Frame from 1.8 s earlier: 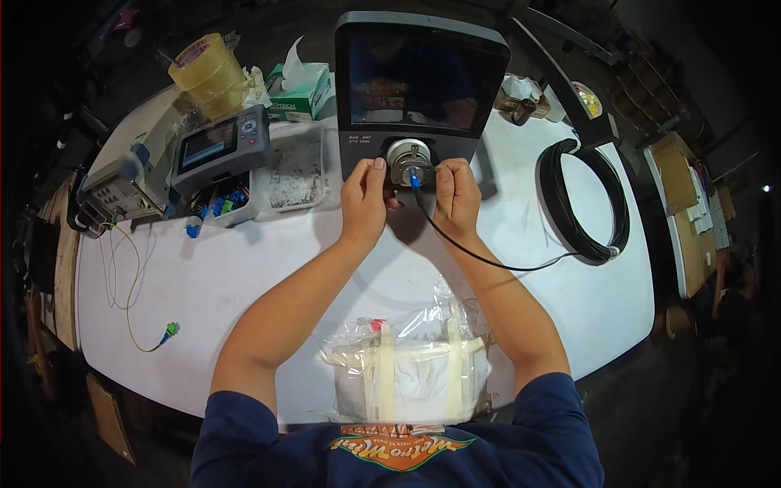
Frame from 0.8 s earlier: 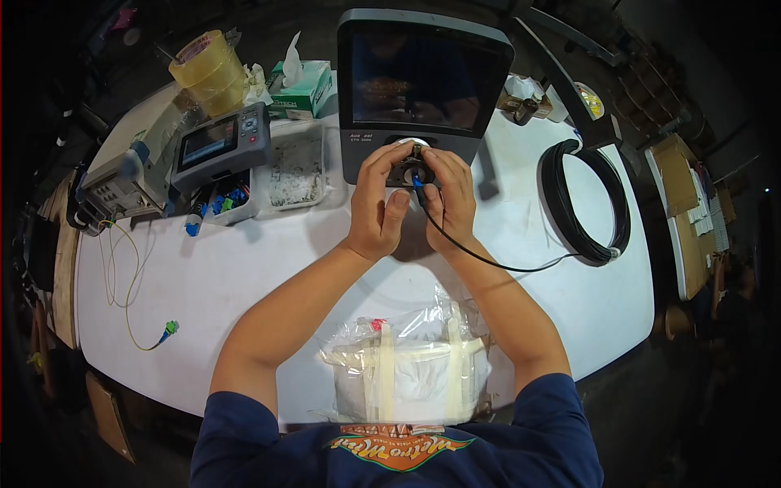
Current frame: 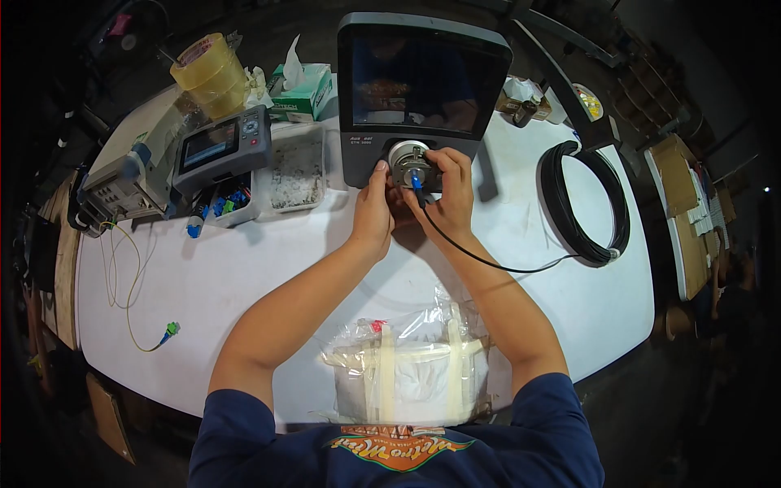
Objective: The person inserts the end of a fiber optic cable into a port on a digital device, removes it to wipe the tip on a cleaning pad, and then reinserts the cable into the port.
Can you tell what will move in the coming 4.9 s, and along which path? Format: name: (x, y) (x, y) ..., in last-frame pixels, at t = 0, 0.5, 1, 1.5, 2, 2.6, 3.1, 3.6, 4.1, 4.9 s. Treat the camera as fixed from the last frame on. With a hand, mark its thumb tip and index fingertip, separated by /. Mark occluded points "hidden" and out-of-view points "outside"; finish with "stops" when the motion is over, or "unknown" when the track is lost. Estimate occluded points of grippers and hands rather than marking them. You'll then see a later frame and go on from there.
left hand: (380, 162)/(402, 175) (384, 152)/(424, 165) stops

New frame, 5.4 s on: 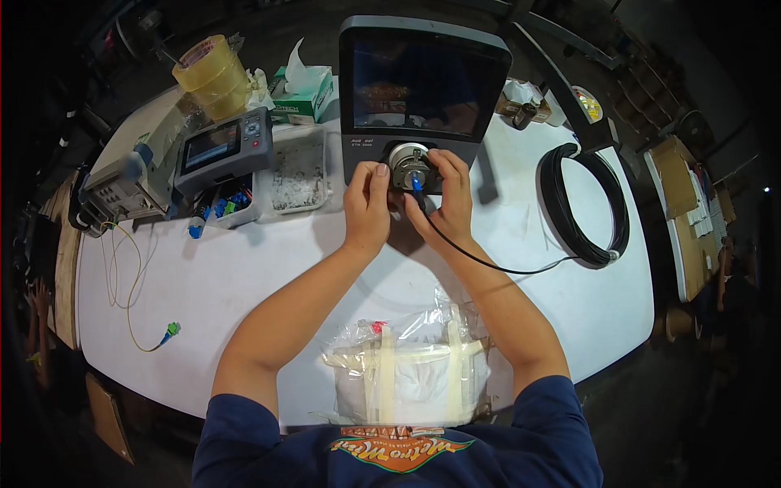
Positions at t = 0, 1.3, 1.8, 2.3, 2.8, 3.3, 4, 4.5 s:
left hand: (380, 166)/(390, 175) (410, 191)/(409, 164) (413, 192)/(409, 165) (411, 193)/(409, 165) (380, 166)/(394, 173) (383, 159)/(407, 177) (381, 150)/(424, 166) (383, 150)/(423, 167)
right hand: (410, 194)/(433, 152) (404, 197)/(423, 152) (405, 196)/(423, 152) (403, 197)/(425, 150) (438, 173)/(438, 176) (441, 172)/(439, 178) (405, 189)/(427, 153) (408, 187)/(427, 155)

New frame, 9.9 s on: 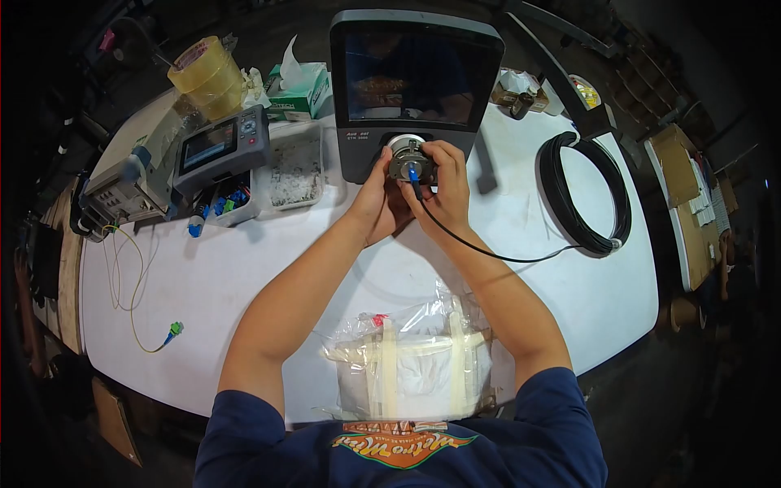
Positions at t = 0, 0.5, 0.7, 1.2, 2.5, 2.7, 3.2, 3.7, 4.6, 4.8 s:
left hand: (378, 145)/(422, 165) (379, 145)/(421, 163) (380, 145)/(422, 163) (381, 147)/(419, 164) (413, 145)/(408, 144) stops

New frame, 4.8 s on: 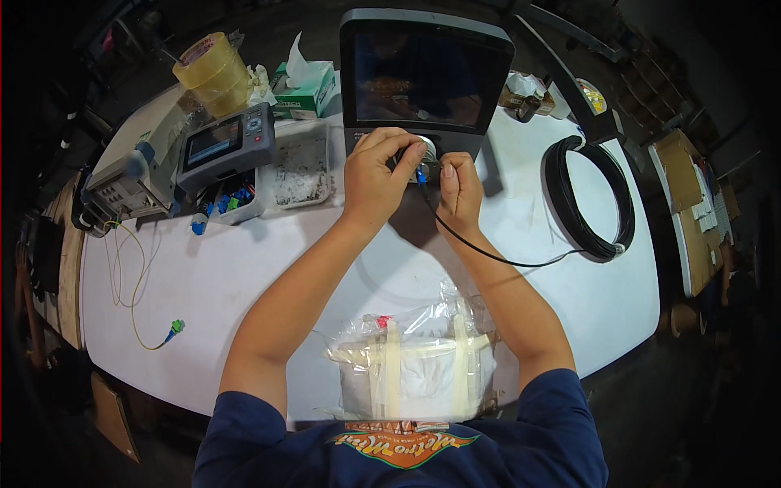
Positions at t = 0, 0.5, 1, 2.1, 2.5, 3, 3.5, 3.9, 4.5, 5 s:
left hand: (422, 148)/(417, 144) (421, 148)/(417, 143) (425, 150)/(417, 146) (424, 150)/(417, 145) (383, 154)/(394, 168) (393, 141)/(432, 159) (392, 141)/(431, 159) (394, 150)/(426, 164) (394, 149)/(427, 172) (394, 149)/(428, 171)
right hand: (447, 164)/(443, 169) (447, 164)/(442, 169) (446, 163)/(443, 169) (445, 163)/(443, 169) (432, 177)/(441, 154) (411, 178)/(436, 146) stops

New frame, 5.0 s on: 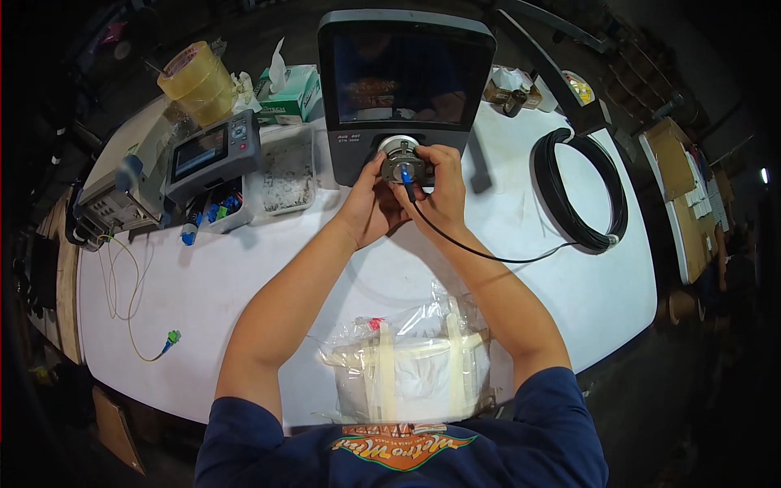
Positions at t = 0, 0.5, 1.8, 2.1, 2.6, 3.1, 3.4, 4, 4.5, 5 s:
left hand: (379, 150)/(414, 170) (375, 143)/(414, 164) (374, 143)/(414, 168) (375, 143)/(412, 163) (372, 170)/(379, 152) (386, 181)/(391, 148) (385, 177)/(391, 147) (383, 175)/(390, 149) (382, 176)/(390, 152) (375, 169)/(378, 156)

